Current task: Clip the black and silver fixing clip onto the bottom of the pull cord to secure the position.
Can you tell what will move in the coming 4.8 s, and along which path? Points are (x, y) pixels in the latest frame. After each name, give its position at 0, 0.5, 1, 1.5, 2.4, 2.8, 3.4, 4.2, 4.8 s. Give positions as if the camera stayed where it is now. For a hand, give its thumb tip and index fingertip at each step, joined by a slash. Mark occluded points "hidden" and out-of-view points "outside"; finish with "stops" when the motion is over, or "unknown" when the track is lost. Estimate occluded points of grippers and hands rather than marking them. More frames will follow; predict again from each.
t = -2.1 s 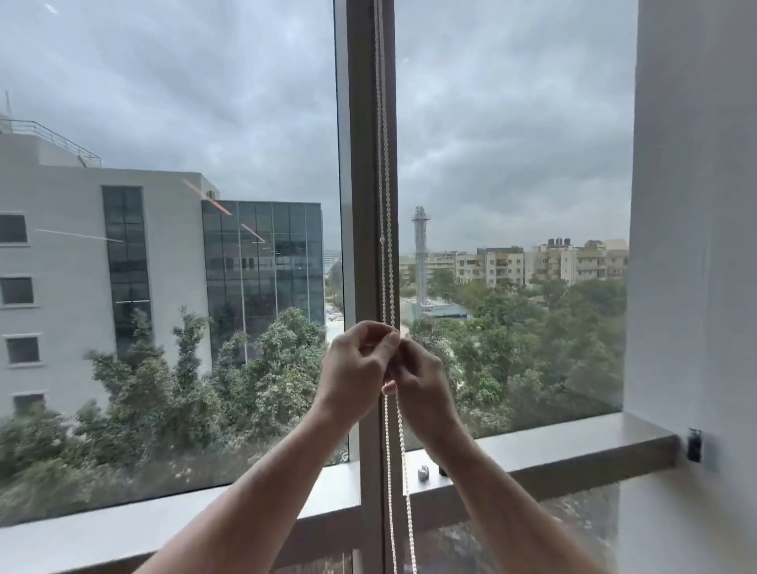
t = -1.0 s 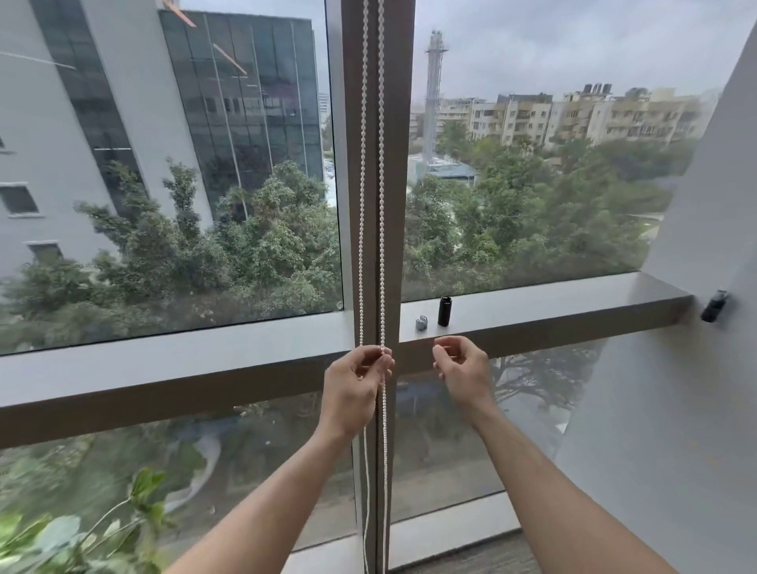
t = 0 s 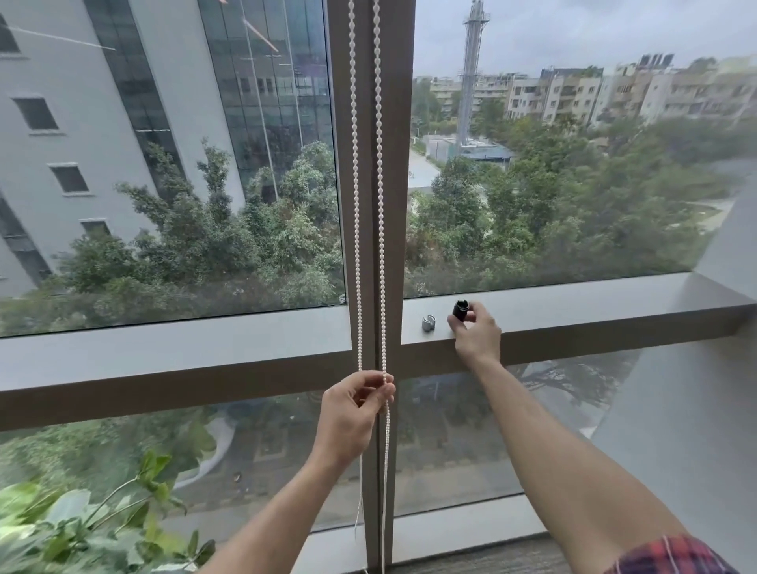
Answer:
white beaded pull cord: (384, 376) (398, 392) (389, 394) (378, 398) (380, 393) (378, 395) (374, 402) (379, 399) (370, 398)
black cylindrical clip body: (460, 311) (409, 380) (383, 408) (367, 416) (367, 415) (370, 417) (365, 422) (364, 430) (341, 445)
small silver clip cap: (428, 323) (428, 323) (428, 323) (428, 323) (428, 323) (428, 323) (428, 333) (392, 390) (371, 397)
left hand: (391, 387)/(394, 379) (404, 400)/(401, 399) (394, 410)/(395, 374) (389, 411)/(385, 376) (390, 417)/(385, 383) (387, 421)/(383, 388) (382, 422)/(378, 390) (392, 419)/(388, 388) (384, 418)/(384, 390)
right hand: (451, 316)/(458, 313) (402, 388)/(405, 372) (385, 409)/(381, 391) (369, 410)/(373, 393) (408, 388)/(407, 375) (422, 327)/(439, 321) (417, 336)/(431, 334) (383, 395)/(387, 385) (385, 394)/(369, 378)

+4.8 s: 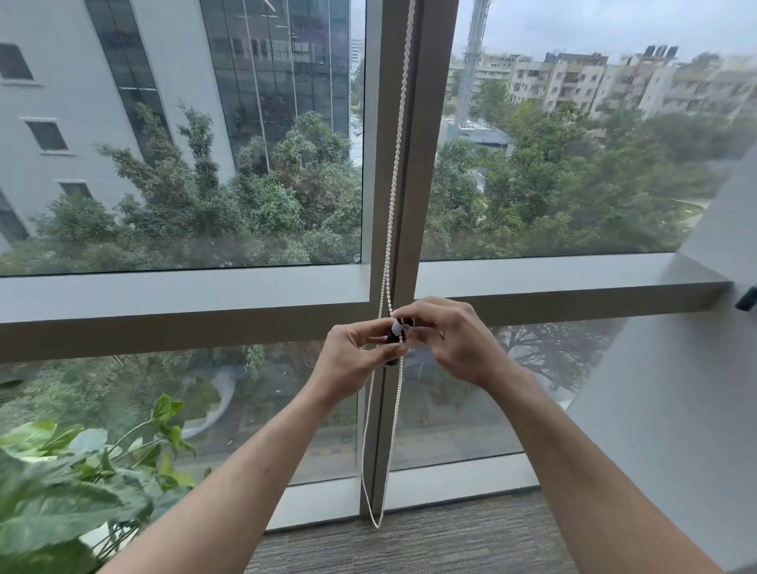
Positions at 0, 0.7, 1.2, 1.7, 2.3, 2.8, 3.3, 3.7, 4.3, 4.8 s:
white beaded pull cord: (396, 331) (391, 327) (392, 324) (391, 325) (385, 333) (383, 349) (364, 360) (362, 403) (371, 464) (375, 500)
black cylindrical clip body: (394, 343) (385, 353) (384, 354) (384, 357) (385, 362) (387, 381) (392, 409) (388, 464) (401, 540) outside
small silver clip cap: (399, 329) (384, 326) (386, 329) (389, 333) (387, 348) (375, 367) (365, 406) (360, 462) (377, 535) (391, 569)
left hand: (408, 348)/(409, 325) (393, 352)/(399, 327) (393, 354)/(379, 316) (391, 355)/(362, 334) (388, 371)/(368, 346) (380, 384)/(386, 358) (366, 367)/(367, 366) (364, 413)/(362, 406) (374, 478)/(374, 474) (381, 505)/(381, 504)
right hand: (410, 328)/(396, 314) (398, 323)/(381, 311) (395, 327)/(387, 321) (394, 331)/(388, 321) (400, 332)/(398, 327) (389, 367)/(375, 364) (380, 412)/(381, 402) (374, 470)/(377, 455) (384, 549)/(389, 532) outside/(393, 569)

